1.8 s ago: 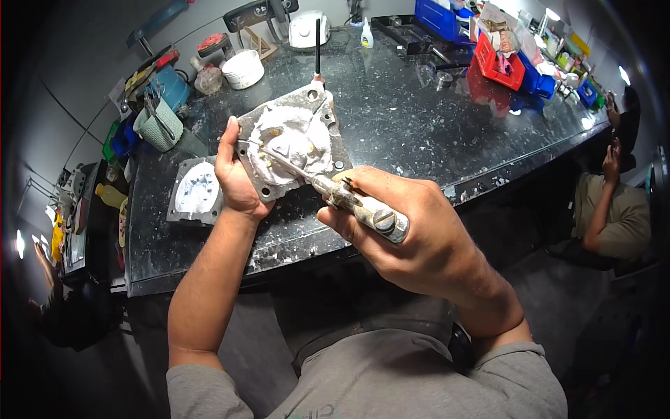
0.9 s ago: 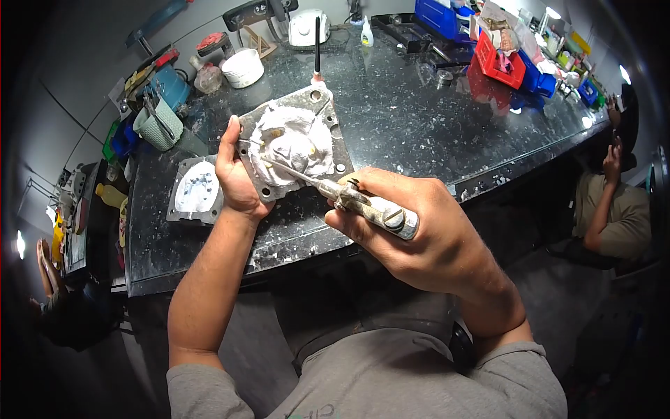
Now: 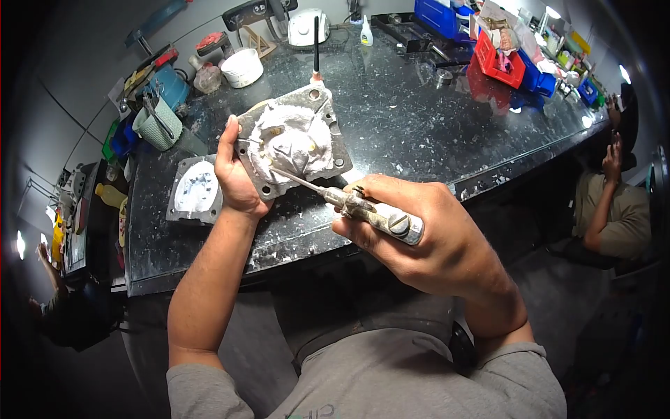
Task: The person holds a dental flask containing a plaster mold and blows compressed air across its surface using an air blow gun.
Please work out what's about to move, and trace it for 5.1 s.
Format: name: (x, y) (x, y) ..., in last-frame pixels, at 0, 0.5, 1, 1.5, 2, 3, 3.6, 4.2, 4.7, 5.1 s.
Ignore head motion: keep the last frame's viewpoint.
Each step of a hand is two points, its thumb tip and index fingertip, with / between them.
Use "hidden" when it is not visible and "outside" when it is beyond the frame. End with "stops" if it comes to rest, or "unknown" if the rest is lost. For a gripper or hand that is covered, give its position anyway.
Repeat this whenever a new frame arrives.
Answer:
metal air blow gun: (361, 206) (361, 206) (357, 206) (376, 194) (386, 193) (396, 188) (390, 190) (389, 188) (398, 185) (387, 190)
left hand: (228, 120)/(270, 106) (225, 122)/(261, 100) (224, 120)/(255, 101) (221, 121)/(254, 101) (219, 122)/(255, 102) (219, 122)/(254, 103) (226, 122)/(260, 103) (230, 122)/(262, 102) unknown
right hand: (343, 230)/(346, 218) (346, 227)/(349, 214) (343, 225)/(349, 210) (361, 214)/(361, 198) (373, 213)/(371, 199) (382, 207)/(387, 197) (374, 209)/(376, 198) (376, 204)/(375, 192) (384, 203)/(383, 189) (372, 209)/(373, 196)

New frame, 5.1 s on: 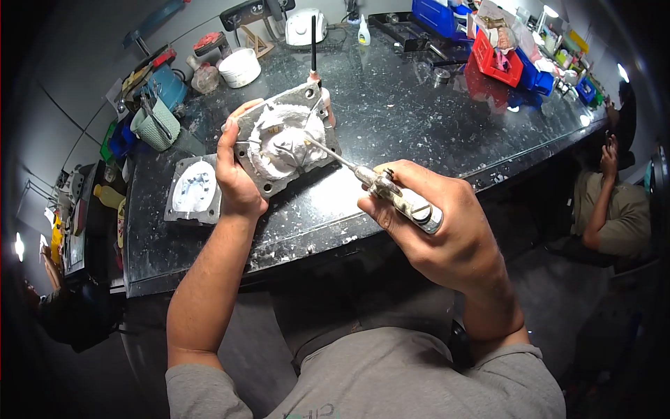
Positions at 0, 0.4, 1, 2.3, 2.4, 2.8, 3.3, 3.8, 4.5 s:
metal air blow gun: (385, 189) (389, 186) (388, 196) (378, 204) (379, 194) (379, 201) (378, 199) (364, 188) (362, 185)
left hand: (227, 121)/(262, 101) (229, 121)/(264, 101) (234, 122)/(265, 99) (242, 130)/(261, 102) (244, 133)/(258, 102) (247, 137)/(256, 103) (241, 131)/(259, 102) (241, 119)/(288, 111) (240, 119)/(286, 112)
right hand: (370, 207)/(371, 194) (369, 207)/(373, 194) (379, 219)/(375, 207) (366, 220)/(365, 208) (367, 220)/(366, 209) (354, 224)/(361, 211) (358, 222)/(363, 207) (349, 203)/(348, 186) (347, 201)/(344, 186)

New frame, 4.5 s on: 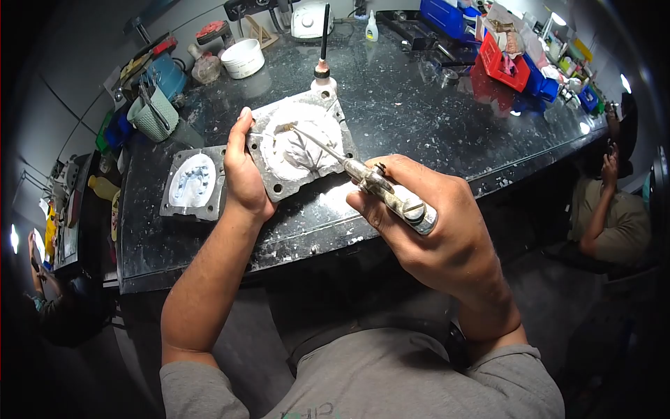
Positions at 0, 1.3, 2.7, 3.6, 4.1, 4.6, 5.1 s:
metal air blow gun: (377, 186) (366, 200) (369, 225) (372, 228) (365, 221) (357, 219) (343, 212)
left hand: (244, 110)/(293, 105) (245, 112)/(287, 104) (230, 111)/(278, 100) unknown
right hand: (361, 203)/(358, 186) (348, 223)/(345, 203) (366, 251)/(352, 226) (363, 254)/(352, 218) (358, 248)/(346, 215) (349, 244)/(347, 217) (337, 238)/(338, 213)

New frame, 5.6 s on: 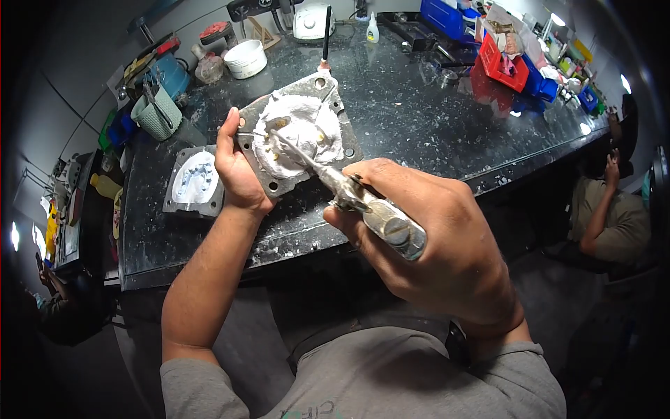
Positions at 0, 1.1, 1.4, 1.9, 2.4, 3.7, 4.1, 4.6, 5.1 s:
metal dental flask with raised plaster mold: (297, 135) (293, 133) (294, 134) (291, 133) (295, 137) (294, 133) (288, 134) (380, 323) (352, 293)
metal air blow gun: (357, 200) (393, 208) (402, 208) (408, 200) (398, 195) (447, 184) (517, 246) (515, 290) (419, 320)
left hand: (232, 111)/(278, 98) (231, 114)/(266, 94) (226, 114)/(264, 96) (224, 114)/(266, 99) (233, 114)/(270, 99) (226, 112)/(270, 99) (227, 110)/(273, 101) (340, 288)/(375, 284) (324, 280)/(341, 270)
right hand: (352, 218)/(345, 194) (374, 227)/(376, 203) (380, 224)/(382, 203) (387, 217)/(392, 199) (377, 210)/(384, 194) (425, 195)/(430, 184) (522, 258)/(511, 243) (523, 308)/(506, 292) (412, 331)/(413, 316)

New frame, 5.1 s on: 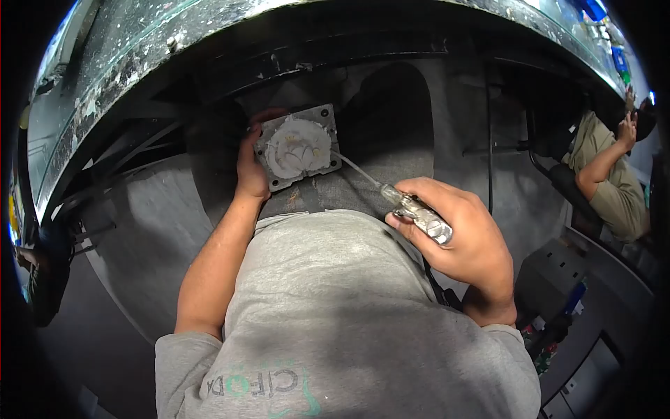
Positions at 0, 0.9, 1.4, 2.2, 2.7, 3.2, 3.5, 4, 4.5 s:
metal air blow gun: (405, 205) (367, 192) (368, 189) (346, 179) (346, 175) (357, 170) (371, 174) (368, 181) (377, 186)
left hand: (256, 127)/(283, 113) (295, 143)/(287, 110) stops
right hand: (391, 223)/(395, 195) (358, 210)/(366, 187) (357, 204)/(365, 185) (335, 193)/(349, 180) (333, 193)/(344, 175) (345, 185)/(354, 166) (359, 186)/(373, 180) (356, 194)/(370, 190) (364, 201)/(373, 185)

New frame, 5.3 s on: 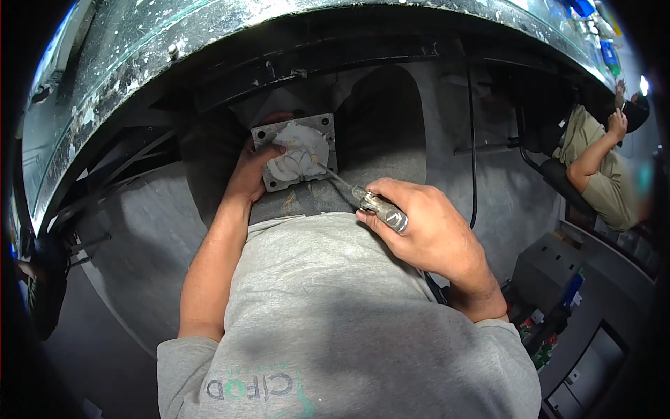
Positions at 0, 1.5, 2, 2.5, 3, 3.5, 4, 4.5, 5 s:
metal air blow gun: (370, 202) (337, 212) (338, 215) (337, 207) (326, 207) (318, 196) (314, 198) (314, 191) (322, 192)
left hand: (283, 153)/(288, 116) (283, 154)/(290, 115) (279, 175)/(292, 115) (280, 173)/(294, 117) (261, 115)/(293, 120) (261, 117)/(291, 117) (261, 117)/(291, 116) (258, 115)/(290, 115) (256, 112)/(299, 120)
right hand: (363, 214)/(373, 203) (333, 226)/(342, 211) (335, 228)/(343, 214) (333, 224)/(342, 207) (323, 223)/(334, 205) (320, 212)/(329, 196) (312, 212)/(323, 197) (313, 204)/(326, 194) (321, 208)/(331, 193)

